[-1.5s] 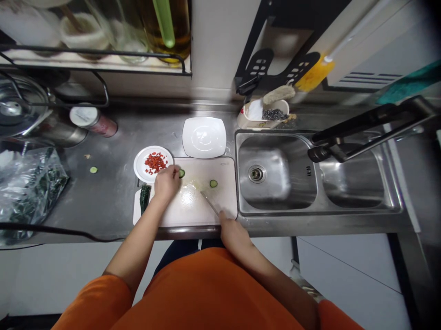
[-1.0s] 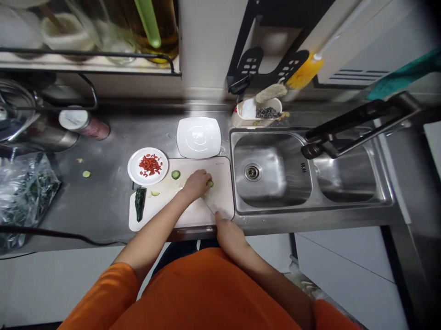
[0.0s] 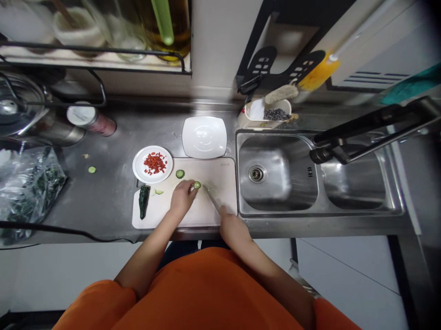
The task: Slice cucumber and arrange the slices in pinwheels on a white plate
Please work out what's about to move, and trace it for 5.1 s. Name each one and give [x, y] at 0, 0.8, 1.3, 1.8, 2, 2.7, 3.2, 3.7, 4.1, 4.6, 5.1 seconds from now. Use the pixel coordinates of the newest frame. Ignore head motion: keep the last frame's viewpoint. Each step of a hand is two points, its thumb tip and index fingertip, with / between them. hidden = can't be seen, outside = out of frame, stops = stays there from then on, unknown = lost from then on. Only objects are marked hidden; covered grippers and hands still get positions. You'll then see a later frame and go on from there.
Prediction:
black-handled kitchen knife: [217, 205] [211, 203] [210, 203] [210, 203] [211, 204] [215, 208] [216, 209] [226, 197] [232, 190] [231, 183] [231, 183]
round cucumber piece: [197, 185] [197, 184] [197, 184] [196, 184] [197, 184] [182, 173] [180, 177] hidden hidden hidden hidden
left hand: [196, 188]/[196, 182] [195, 187]/[195, 183] [195, 187]/[195, 183] [194, 187]/[195, 183] [194, 187]/[195, 183] [177, 174]/[181, 170] [181, 178]/[184, 174] [172, 188]/[174, 184] [177, 188]/[177, 183] [185, 158]/[185, 155] [188, 153]/[187, 150]
right hand: [230, 222]/[221, 214] [221, 215]/[214, 210] [220, 215]/[213, 211] [219, 214]/[213, 209] [221, 218]/[214, 212] [230, 228]/[221, 217] [230, 229]/[221, 217] [232, 220]/[230, 203] [229, 209]/[231, 193] [225, 208]/[226, 192] [229, 153]/[227, 152]

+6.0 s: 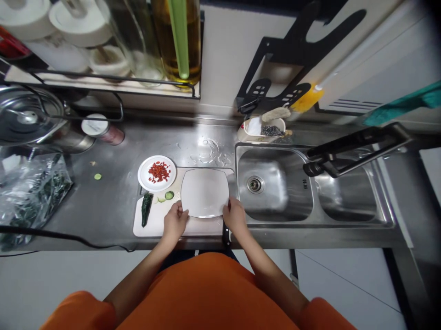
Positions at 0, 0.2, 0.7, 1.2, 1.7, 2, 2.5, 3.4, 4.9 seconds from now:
thin cucumber slice: hidden hidden hidden hidden hidden hidden hidden [189, 203] [202, 182]
left hand: [186, 210]/[185, 207] [185, 213]/[184, 207] [184, 214]/[184, 211] [168, 199]/[164, 195] [167, 195]/[166, 195] [165, 196]/[166, 195] [164, 197]/[166, 193] [188, 201]/[186, 202] [200, 176]/[202, 175]
right hand: [229, 206]/[224, 203] [227, 209]/[224, 204] [226, 211]/[225, 203] [226, 212]/[224, 202] [224, 212]/[221, 203] [223, 212]/[219, 204] [220, 212]/[216, 204] [202, 203]/[197, 197] [208, 183]/[206, 182]

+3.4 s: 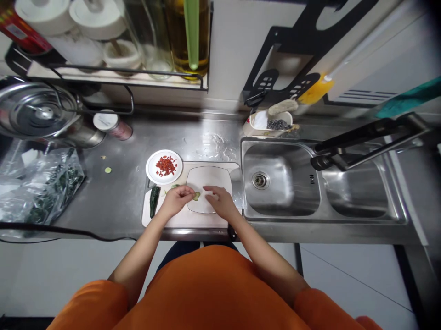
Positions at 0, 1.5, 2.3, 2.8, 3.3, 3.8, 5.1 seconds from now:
thin cucumber slice: [196, 195] [209, 176] stops
left hand: [195, 193]/[193, 194] [206, 169]/[208, 169] [205, 183]/[209, 174] [206, 184]/[210, 174] [183, 181]/[185, 175] [173, 191]/[172, 187] [210, 188]/[212, 188]
right hand: [209, 195]/[203, 190] [214, 177]/[212, 176] [213, 192]/[208, 182] [214, 191]/[209, 182] [216, 193]/[212, 184] [214, 200]/[210, 192] [213, 186]/[213, 187]

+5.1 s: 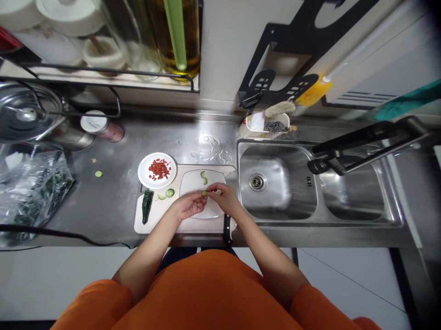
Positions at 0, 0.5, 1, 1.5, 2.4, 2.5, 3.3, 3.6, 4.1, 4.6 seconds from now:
thin cucumber slice: [205, 193] [206, 183] [204, 177] stops
thin cucumber slice: hidden hidden hidden hidden hidden hidden hidden [162, 196] [195, 197] [212, 194]
left hand: [205, 193]/[206, 192] [202, 186]/[203, 182] [197, 179]/[198, 177] [198, 178]/[199, 176] [198, 179]/[200, 178] [198, 179]/[200, 178] [166, 196]/[164, 191] [167, 194]/[166, 192] [194, 198]/[190, 197] [207, 197]/[208, 196]
right hand: [207, 192]/[207, 192] [208, 183]/[207, 183] [210, 174]/[208, 175] [211, 174]/[209, 175] [209, 174]/[209, 176] [209, 174]/[209, 176] [216, 201]/[213, 202] [214, 203]/[212, 204] [204, 199]/[202, 194] [216, 194]/[216, 192]

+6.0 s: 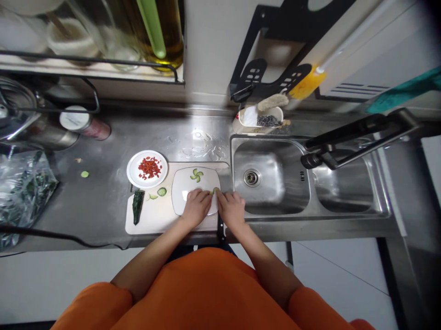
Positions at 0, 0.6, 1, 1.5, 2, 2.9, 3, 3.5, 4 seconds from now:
left hand: [211, 201]/[214, 195] [211, 200]/[214, 193] [211, 201]/[214, 193] [176, 192]/[177, 185] [160, 193]/[159, 191] stops
right hand: [219, 199]/[217, 189] [220, 200]/[218, 188] [220, 200]/[217, 187] [218, 201]/[216, 194] [209, 207]/[207, 204] [208, 207]/[206, 205] stops

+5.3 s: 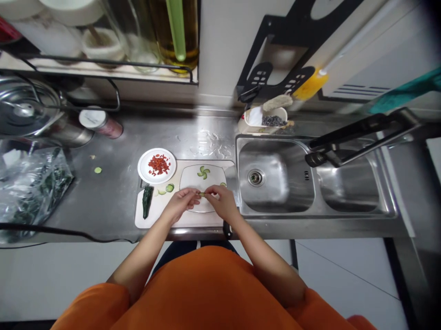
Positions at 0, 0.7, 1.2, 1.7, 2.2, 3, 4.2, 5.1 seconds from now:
thin cucumber slice: [201, 194] [220, 193] [221, 188] stops
left hand: [198, 189]/[199, 193] [219, 190]/[218, 187] [217, 183]/[220, 182] [217, 183]/[221, 182] [217, 182]/[221, 182] [216, 182]/[219, 181] [204, 179]/[206, 178] [167, 190]/[166, 188]
right hand: [206, 193]/[204, 195] [226, 194]/[224, 195] [226, 190]/[224, 191] [226, 190]/[225, 192] [225, 189]/[225, 191] [226, 189]/[224, 191] [225, 193]/[223, 194] [219, 200]/[218, 201]

